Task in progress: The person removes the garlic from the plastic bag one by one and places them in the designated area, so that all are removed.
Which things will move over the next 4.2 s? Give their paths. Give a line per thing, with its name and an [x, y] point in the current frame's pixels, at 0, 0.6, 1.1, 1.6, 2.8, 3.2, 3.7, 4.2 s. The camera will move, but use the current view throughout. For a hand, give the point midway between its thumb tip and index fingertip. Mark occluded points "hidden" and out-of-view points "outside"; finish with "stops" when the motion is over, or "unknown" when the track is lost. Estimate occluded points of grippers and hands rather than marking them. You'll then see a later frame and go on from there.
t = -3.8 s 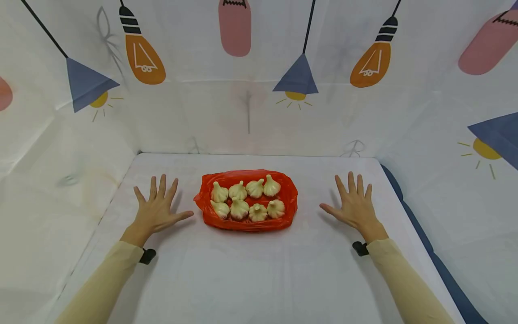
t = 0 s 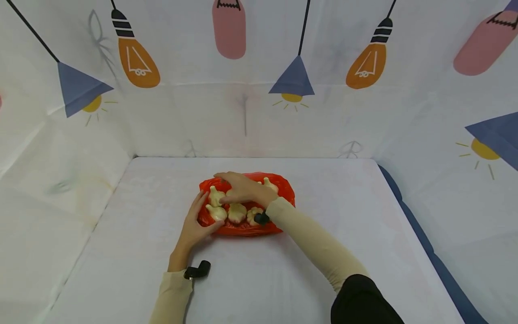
white garlic bulb: [216, 197] [216, 197] [215, 197] [216, 198] [218, 190] [220, 187] [225, 183] [240, 179]
right hand: [215, 190] [214, 195] [215, 196] [215, 197] [217, 190] [220, 188] [226, 184] [243, 179]

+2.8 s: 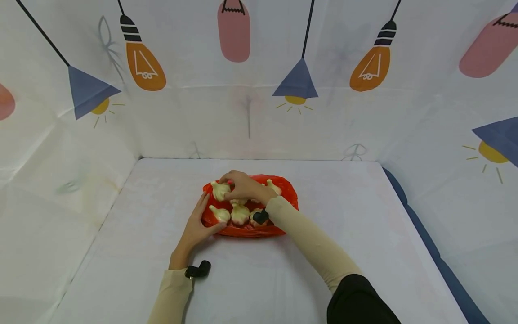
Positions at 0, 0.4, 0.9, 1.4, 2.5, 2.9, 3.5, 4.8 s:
white garlic bulb: [221, 191] [223, 189] [229, 185] [243, 180] [261, 200] [261, 200] [261, 202] [253, 201]
right hand: [221, 191] [223, 189] [230, 185] [246, 181] [270, 176] [266, 186] [264, 197] [252, 205]

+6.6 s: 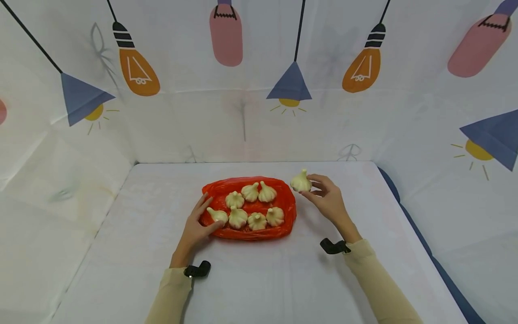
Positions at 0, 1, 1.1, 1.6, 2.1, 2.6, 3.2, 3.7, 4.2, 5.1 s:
white garlic bulb: [301, 183] [315, 186] [314, 185] [309, 184] [307, 183] stops
right hand: [307, 187] [319, 188] [318, 188] [313, 186] [311, 185] [310, 185] [310, 185] [309, 186] [312, 185] [287, 181]

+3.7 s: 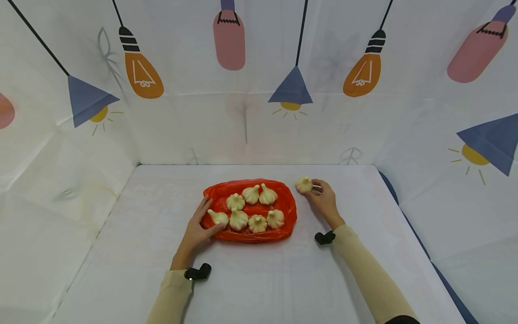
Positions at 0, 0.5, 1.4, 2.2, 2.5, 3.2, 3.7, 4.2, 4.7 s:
white garlic bulb: [220, 219] [220, 219] [220, 219] [220, 219] [220, 219] [220, 219] [219, 219] [223, 215] [232, 200]
right hand: [310, 188] [312, 188] [288, 183] [234, 200] [223, 208] [216, 218] [217, 223] [222, 216] [235, 200]

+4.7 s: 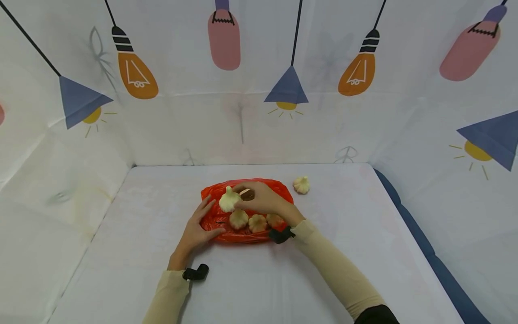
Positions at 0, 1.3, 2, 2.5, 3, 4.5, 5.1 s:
white garlic bulb: [229, 201] [287, 174] [311, 169] [320, 174] [320, 183] stops
right hand: [232, 201] [293, 175] [318, 171] [327, 176] [327, 185] stops

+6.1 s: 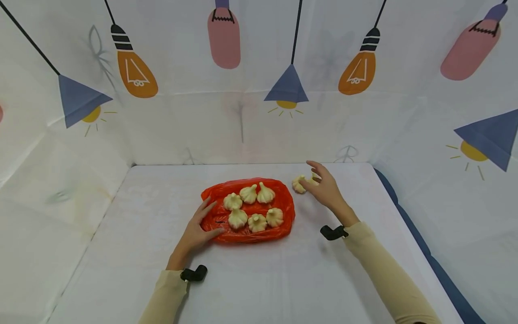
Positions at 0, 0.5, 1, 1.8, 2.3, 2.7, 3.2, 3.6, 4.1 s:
right hand: [305, 172] [267, 180] [243, 198] [237, 210] [235, 215] [234, 217] [235, 220] [235, 215] [235, 209]

